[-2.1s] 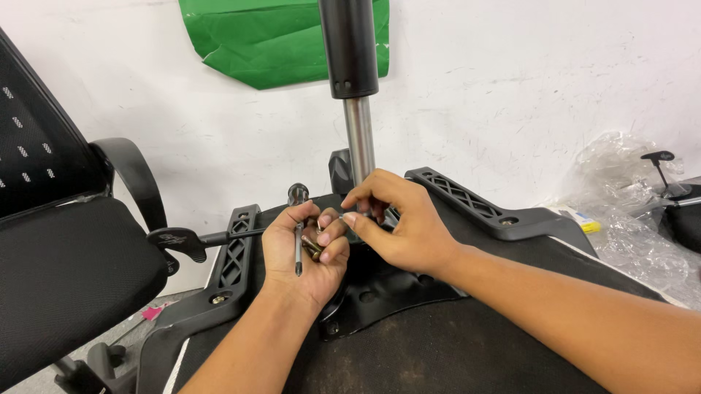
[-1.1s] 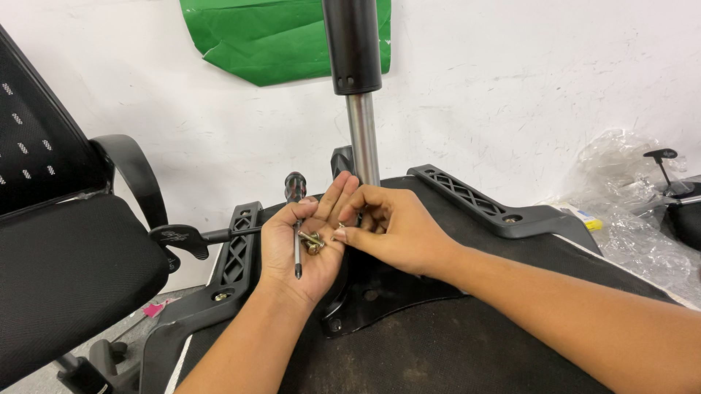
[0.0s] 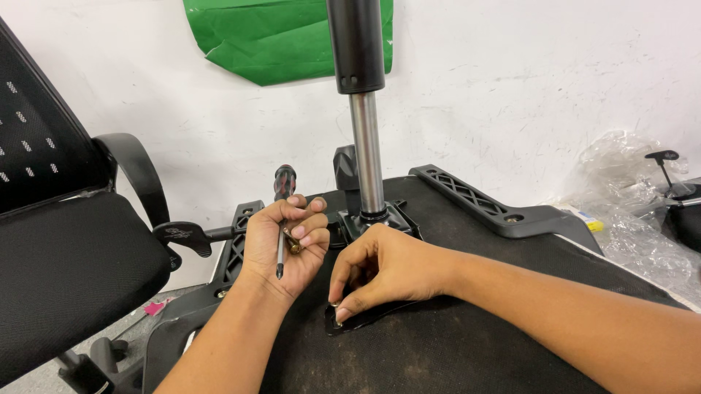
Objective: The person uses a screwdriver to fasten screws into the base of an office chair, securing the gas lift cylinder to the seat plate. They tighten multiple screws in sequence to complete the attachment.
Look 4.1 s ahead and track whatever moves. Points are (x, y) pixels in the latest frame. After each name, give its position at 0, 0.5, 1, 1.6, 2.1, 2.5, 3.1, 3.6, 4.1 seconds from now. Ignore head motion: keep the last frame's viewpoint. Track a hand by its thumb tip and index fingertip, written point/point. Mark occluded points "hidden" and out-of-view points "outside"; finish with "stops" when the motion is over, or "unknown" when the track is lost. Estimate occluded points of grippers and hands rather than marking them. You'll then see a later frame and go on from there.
red and black screwdriver: (283, 214) (279, 215) (281, 214) (281, 214) (283, 215) (284, 215) (295, 214) (298, 210) (301, 209)
left hand: (303, 209)/(293, 204) (298, 208)/(289, 203) (300, 209)/(291, 204) (301, 209)/(291, 204) (304, 209)/(294, 203) (304, 212)/(295, 205) (319, 213)/(306, 208) (283, 168)/(321, 198) (294, 174)/(312, 202)
right hand: (344, 315)/(338, 305) (343, 320)/(336, 313) (345, 320)/(337, 314) (340, 325)/(332, 306) (340, 324)/(339, 314) (337, 325)/(344, 319) (333, 328)/(344, 317) (335, 321)/(344, 315) (340, 314)/(346, 308)

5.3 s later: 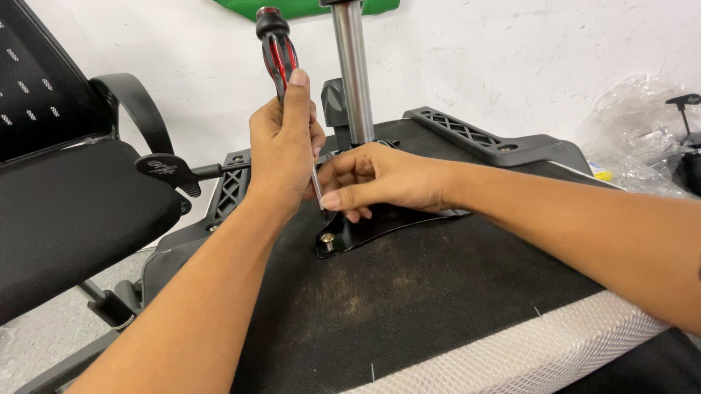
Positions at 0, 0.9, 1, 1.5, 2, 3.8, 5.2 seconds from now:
red and black screwdriver: (299, 123) (304, 129) (303, 130) (298, 129) (300, 128) (292, 131) (286, 133)
left hand: (299, 72)/(312, 125) (306, 90)/(319, 113) (309, 99)/(312, 122) (286, 114)/(312, 113) (280, 105)/(315, 114) (242, 79)/(284, 123) (232, 76)/(282, 120)

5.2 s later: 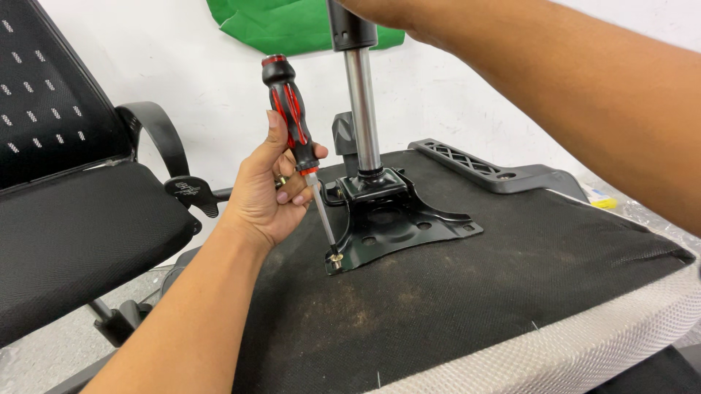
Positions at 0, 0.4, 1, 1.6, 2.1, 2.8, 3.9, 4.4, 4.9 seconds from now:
left hand: (262, 110)/(302, 148) (264, 111)/(310, 143) (268, 115)/(318, 133) (272, 114)/(320, 134) (262, 111)/(310, 137) (271, 113)/(308, 144) (275, 114)/(321, 128) (283, 116)/(308, 136) (279, 111)/(325, 124)

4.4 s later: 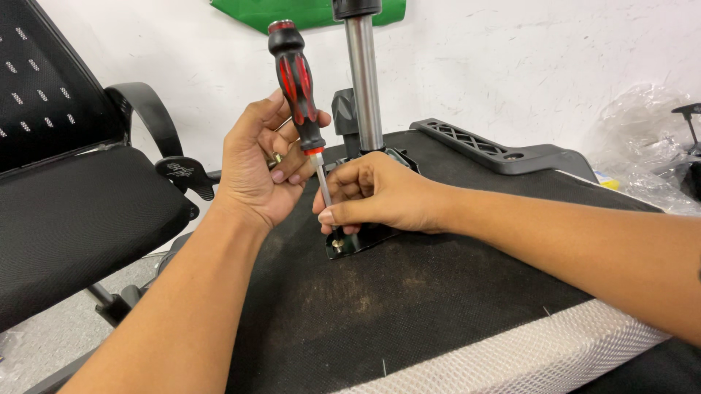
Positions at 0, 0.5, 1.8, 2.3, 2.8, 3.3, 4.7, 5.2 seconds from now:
left hand: (271, 91)/(300, 114) (267, 85)/(317, 101) (273, 89)/(312, 107) (258, 85)/(303, 114) (266, 87)/(314, 104) (268, 84)/(317, 106) (284, 101)/(296, 117) (284, 100)/(305, 113)

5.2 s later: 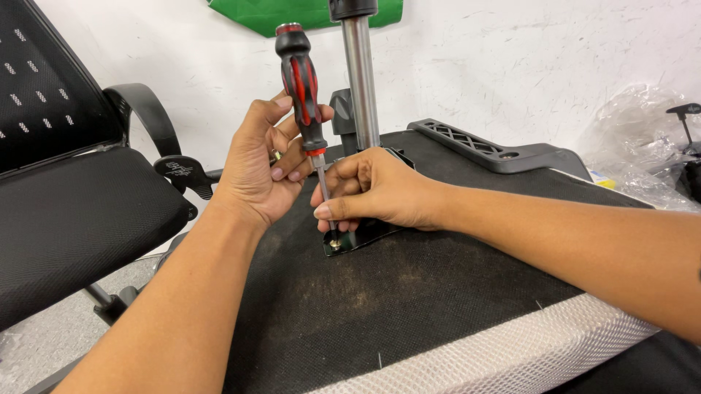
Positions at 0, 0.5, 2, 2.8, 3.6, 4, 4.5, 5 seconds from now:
left hand: (283, 100)/(304, 112) (273, 92)/(300, 107) (276, 85)/(303, 112) (271, 83)/(311, 95) (254, 75)/(313, 95) (246, 76)/(307, 107) (263, 77)/(310, 85) (276, 83)/(311, 106)
right hand: (322, 211)/(315, 206) (321, 212)/(314, 202) (321, 209)/(313, 196) (326, 199)/(311, 185) (323, 203)/(310, 190) (319, 208)/(323, 198) (319, 204)/(311, 198) (314, 211)/(323, 197)

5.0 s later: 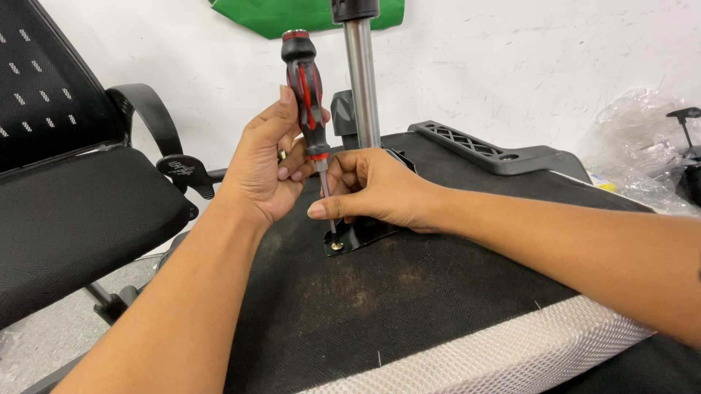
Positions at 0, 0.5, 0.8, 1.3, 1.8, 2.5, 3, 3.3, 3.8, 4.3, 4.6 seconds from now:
left hand: (279, 85)/(313, 108) (267, 81)/(318, 105) (281, 86)/(310, 111) (278, 87)/(307, 109) (270, 83)/(305, 110) (263, 80)/(302, 110) (261, 85)/(309, 90) (260, 80)/(297, 103) (262, 86)/(296, 111) (265, 85)/(303, 92) (245, 82)/(298, 109)
right hand: (315, 212)/(324, 198) (316, 211)/(333, 205) (314, 218)/(343, 202) (318, 201)/(311, 197) (314, 207)/(329, 203) (317, 200)/(313, 196) (315, 205)/(314, 198) (319, 204)/(316, 198) (317, 208)/(323, 203) stops

